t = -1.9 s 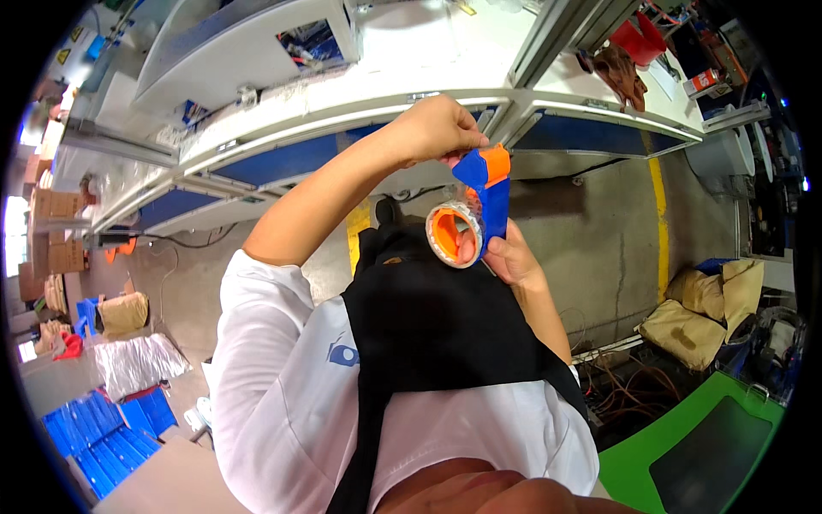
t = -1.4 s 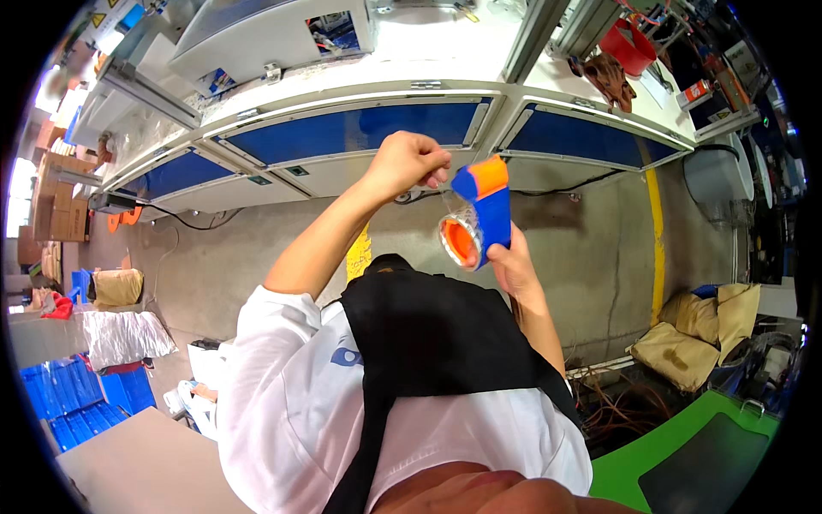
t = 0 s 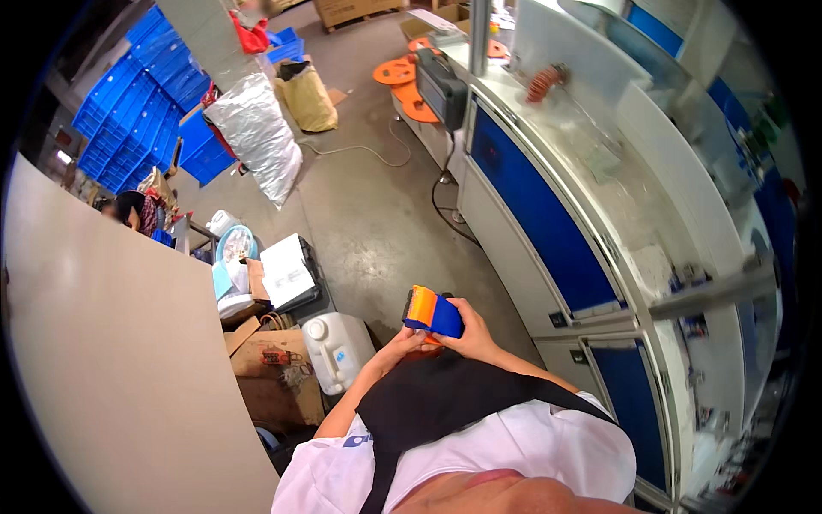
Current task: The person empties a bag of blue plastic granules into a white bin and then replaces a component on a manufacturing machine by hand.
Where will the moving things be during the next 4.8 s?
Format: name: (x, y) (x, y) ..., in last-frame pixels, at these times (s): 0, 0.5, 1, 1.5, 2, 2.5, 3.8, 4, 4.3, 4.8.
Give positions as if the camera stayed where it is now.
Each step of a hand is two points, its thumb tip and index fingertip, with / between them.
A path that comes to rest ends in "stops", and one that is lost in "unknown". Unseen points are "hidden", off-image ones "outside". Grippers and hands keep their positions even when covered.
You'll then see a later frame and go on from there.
blue and orange tape dispenser with nearly empty roll: (432, 315) (358, 194) (326, 111) (317, 53) (340, 25) (421, 28) (511, 34) stops
blue and orange tape dispenser with full yellow roll: hidden hidden hidden (475, 15) (475, 15) (475, 15) (480, 21) (472, 3) outside outside
left hand: (423, 335)/(430, 318) (359, 207)/(350, 200) (320, 120)/(319, 112) (313, 63)/(313, 62) (335, 28)/(340, 32) (371, 13)/(371, 18) (402, 22)/(401, 26) (414, 19)/(415, 23) outside outside
right hand: (435, 334)/(444, 302) (359, 197)/(362, 178) (320, 112)/(332, 105) (314, 56)/(324, 55) (343, 23)/(344, 26) (416, 21)/(420, 22) (475, 33)/(480, 33) (470, 11)/(473, 15) outside outside

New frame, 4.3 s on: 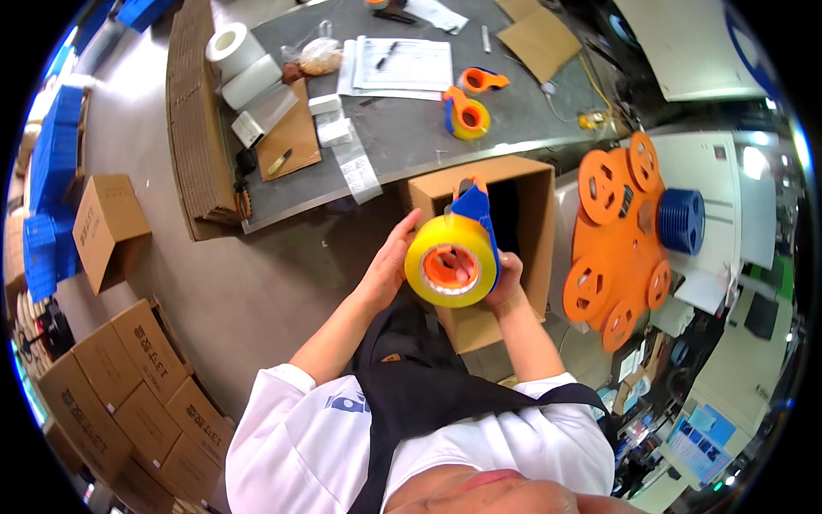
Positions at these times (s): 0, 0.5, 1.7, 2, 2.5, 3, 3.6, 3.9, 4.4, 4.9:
blue and orange tape dispenser with full yellow roll: (456, 251) (568, 461) (670, 411) (692, 382) (726, 336) (745, 295) (757, 235) (763, 197) (762, 184) (762, 184)
strip of clear tape: hidden hidden hidden hidden (736, 323) (766, 285) (774, 246) (777, 228) (778, 200) (773, 181)
left hand: (405, 245)/(419, 222) (553, 424)/(560, 404) (677, 392)/(673, 394) (691, 362)/(689, 362) (732, 311)/(730, 311) (762, 274)/(762, 272) (770, 249)/(771, 249) (772, 225)/(773, 224) (776, 194)/(775, 192) (771, 162)/(770, 161)
right hand: (503, 257)/(460, 239) (561, 455)/(551, 432) (656, 417)/(657, 407) (680, 388)/(681, 377) (717, 343)/(718, 338) (741, 301)/(742, 296) (754, 237)/(755, 237) (759, 199)/(760, 198) (774, 193)/(771, 185) (770, 182)/(769, 180)

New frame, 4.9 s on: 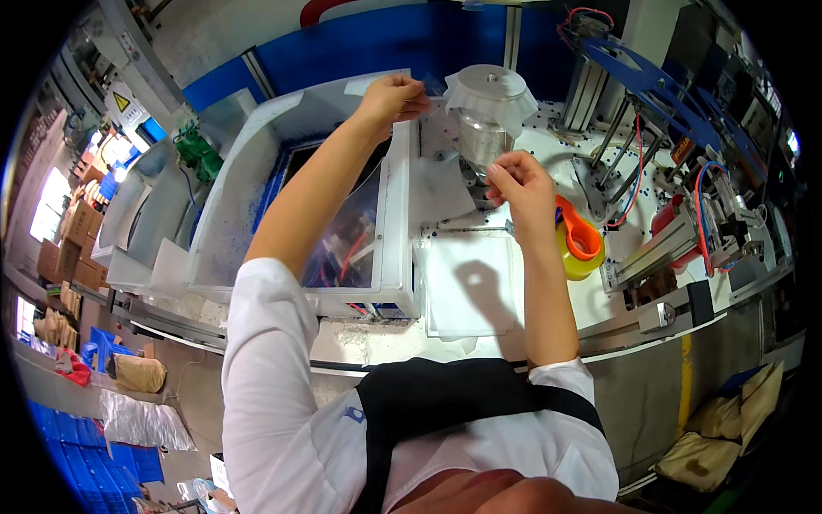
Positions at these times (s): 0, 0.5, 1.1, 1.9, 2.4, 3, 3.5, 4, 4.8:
blue and orange tape dispenser with full yellow roll: (578, 242) (578, 242) (578, 242) (578, 242) (578, 236) (534, 279) (540, 345) (535, 335) (500, 358)
strip of clear tape: (456, 139) (470, 120) (491, 118) (486, 119) (489, 116) (489, 116) (489, 116) (489, 116) hidden
left hand: (421, 83)/(421, 91) (445, 88)/(446, 92) (447, 92)/(449, 99) (460, 94)/(460, 95) (446, 92)/(421, 81) (524, 215)/(529, 200) (541, 166)/(528, 158) (534, 257)/(547, 242) (508, 300)/(495, 300)
right hand: (494, 168)/(495, 168) (489, 149)/(489, 147) (534, 126)/(534, 127) (522, 105)/(532, 106) (554, 222)/(586, 223) (534, 308)/(543, 285) (576, 363)/(557, 328) (571, 365)/(549, 321) (501, 399)/(507, 356)

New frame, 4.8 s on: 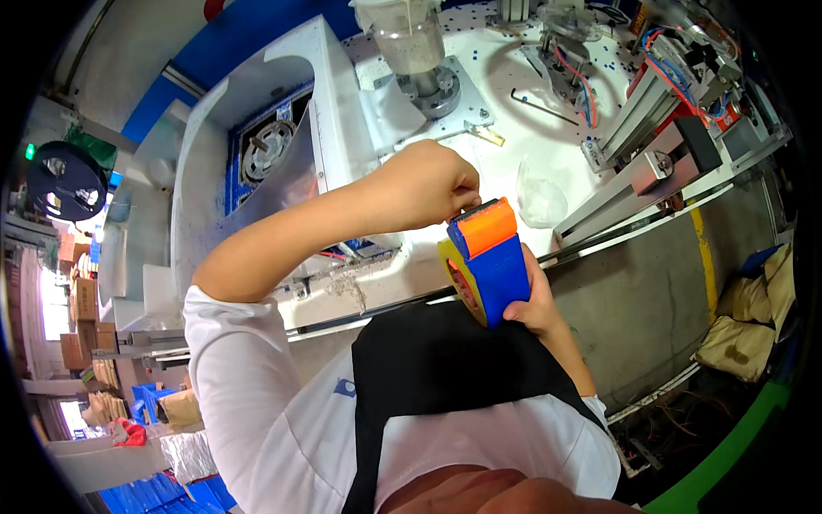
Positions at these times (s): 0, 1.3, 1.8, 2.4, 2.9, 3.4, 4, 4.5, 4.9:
blue and orange tape dispenser with full yellow roll: (485, 262) (558, 133) stops
strip of clear tape: hidden (365, 8) outside outside (365, 8) (442, 2) (437, 15) hidden hidden
left hand: (475, 196)/(463, 200) outside outside outside outside/(365, 2) (365, 8)/(371, 10) (354, 16)/(377, 14) (388, 42)/(375, 24) (391, 279)/(420, 217)
right hand: (503, 309)/(499, 260) (460, 125)/(594, 98) outside outside outside outside (438, 22)/(441, 5) (412, 28)/(439, 7) (474, 88)/(495, 67)

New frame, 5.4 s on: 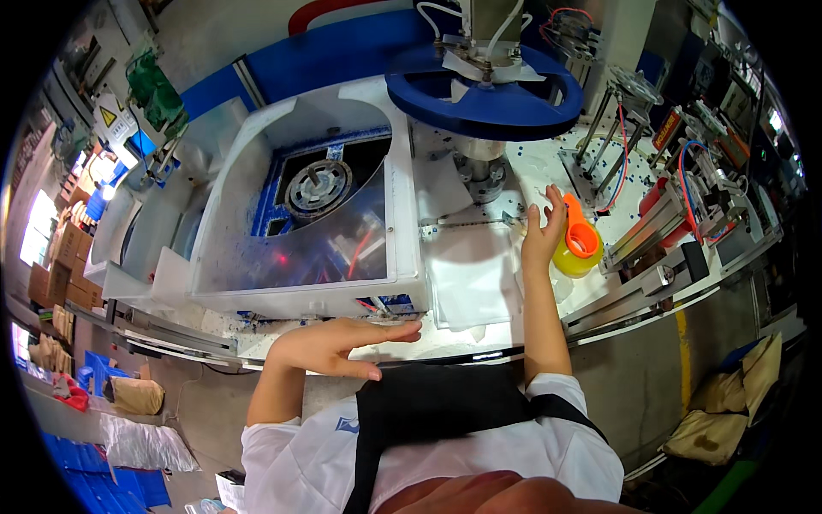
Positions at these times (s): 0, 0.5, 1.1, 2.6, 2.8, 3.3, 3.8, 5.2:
left hand: (382, 384)/(415, 322) (357, 391)/(387, 332) (347, 388)/(379, 327) (473, 119)/(465, 92) (475, 119)/(457, 89) (478, 118)/(450, 79) (475, 117)/(468, 91) (473, 110)/(459, 77)
right hand: (535, 207)/(548, 190) (533, 195)/(547, 177) (530, 181)/(543, 163) (480, 121)/(522, 82) (485, 107)/(488, 86) (536, 105)/(544, 95) (517, 106)/(514, 105) (599, 168)/(602, 162)

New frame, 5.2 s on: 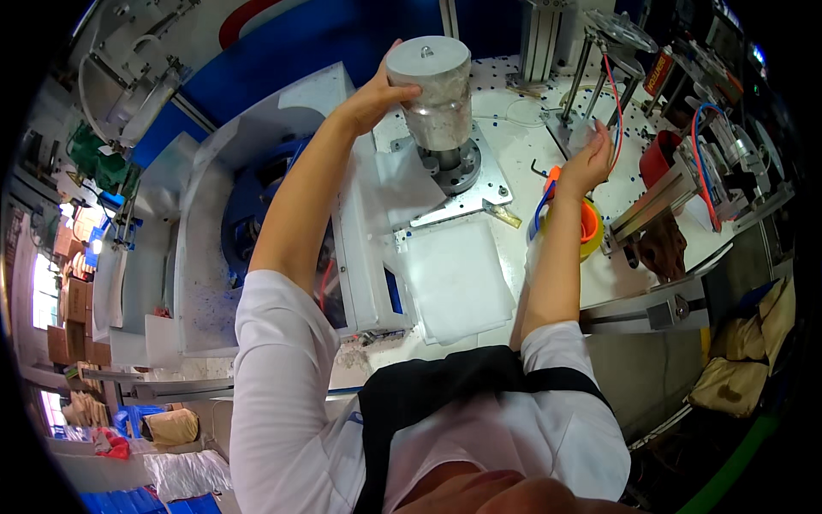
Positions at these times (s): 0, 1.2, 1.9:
thin translucent white sheet: (460, 279) (460, 279) (407, 414)
left hand: (421, 94)/(402, 53) (372, 351)/(409, 248) (395, 445)/(415, 358)
right hand: (588, 132)/(590, 124) (524, 285)/(530, 267) (477, 387)/(481, 373)

